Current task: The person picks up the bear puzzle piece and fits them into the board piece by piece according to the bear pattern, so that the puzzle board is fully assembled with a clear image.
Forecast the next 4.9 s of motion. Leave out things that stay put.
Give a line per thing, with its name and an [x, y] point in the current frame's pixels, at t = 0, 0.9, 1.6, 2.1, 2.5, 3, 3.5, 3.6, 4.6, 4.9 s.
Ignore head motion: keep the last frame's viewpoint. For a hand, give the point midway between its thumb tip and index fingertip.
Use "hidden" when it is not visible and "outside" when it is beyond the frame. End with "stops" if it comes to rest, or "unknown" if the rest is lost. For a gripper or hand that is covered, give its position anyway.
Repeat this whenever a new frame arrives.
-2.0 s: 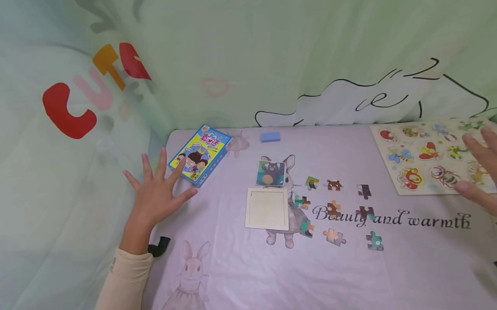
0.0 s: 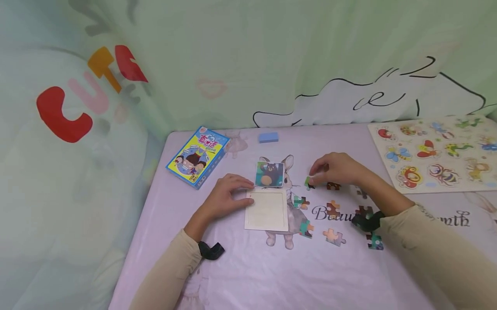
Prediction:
green corner puzzle piece: [310, 183] [309, 182] [304, 180] [280, 192] [266, 195] [259, 198] stops
right hand: [320, 179] [322, 181] [317, 178] [293, 189] [279, 192] [273, 195] [270, 198] [270, 198] [273, 204] [274, 204]

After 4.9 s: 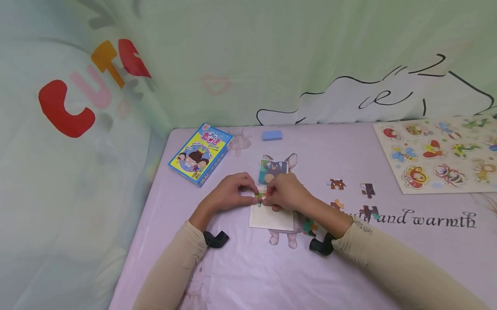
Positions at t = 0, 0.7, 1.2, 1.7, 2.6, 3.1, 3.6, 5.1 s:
right hand: [277, 203] [277, 203] [277, 202] [277, 202] [300, 194] [330, 181] [347, 179] [351, 182]

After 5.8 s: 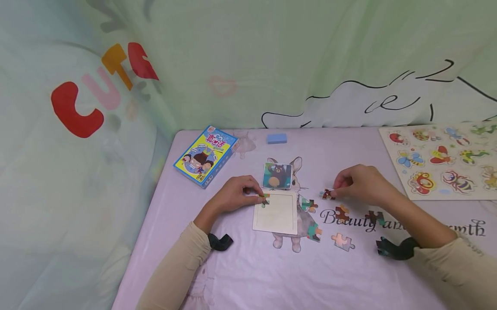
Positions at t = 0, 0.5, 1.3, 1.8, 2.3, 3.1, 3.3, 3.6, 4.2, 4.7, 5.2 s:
brown bear face puzzle piece: [328, 195] [322, 198] [316, 199] [306, 201] [300, 203] [280, 204] [277, 202] [275, 201] stops
right hand: [344, 192] [338, 196] [331, 197] [323, 198] [318, 200] [297, 201] [295, 199] [291, 198] stops

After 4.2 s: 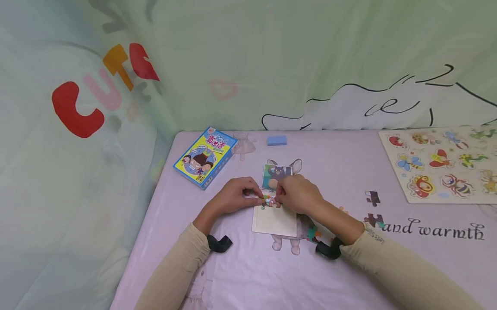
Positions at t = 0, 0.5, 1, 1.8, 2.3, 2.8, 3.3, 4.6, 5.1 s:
right hand: [290, 200] [289, 199] [289, 198] [295, 200] [297, 201] [297, 201] [296, 203] [296, 205] [311, 202]

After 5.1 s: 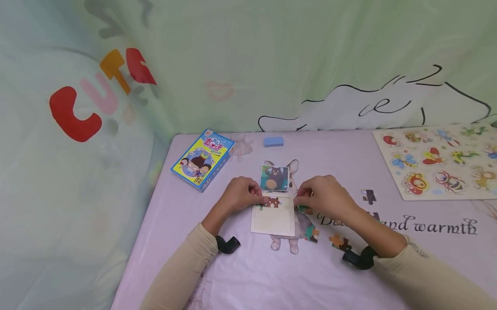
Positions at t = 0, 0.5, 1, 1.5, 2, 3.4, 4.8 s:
dark corner puzzle piece: [369, 195] [369, 195] [369, 195] [369, 196] [369, 195] [369, 195] [328, 200]
right hand: [308, 201] [332, 191] [360, 188] [376, 191] [382, 193] [383, 194] [342, 197]

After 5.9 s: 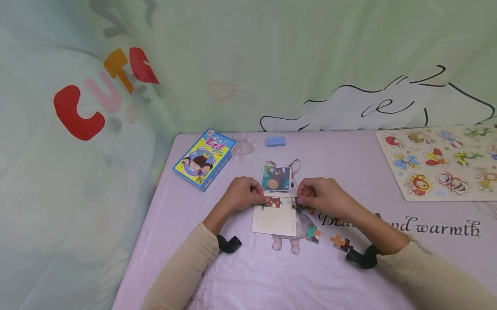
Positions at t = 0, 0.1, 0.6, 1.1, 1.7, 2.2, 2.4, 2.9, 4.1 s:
dark corner puzzle piece: [296, 203] [294, 203] [289, 204] stops
left hand: [276, 199] [277, 199] [277, 199] [277, 199] [277, 199] [277, 199] [277, 199] [277, 199] [288, 201]

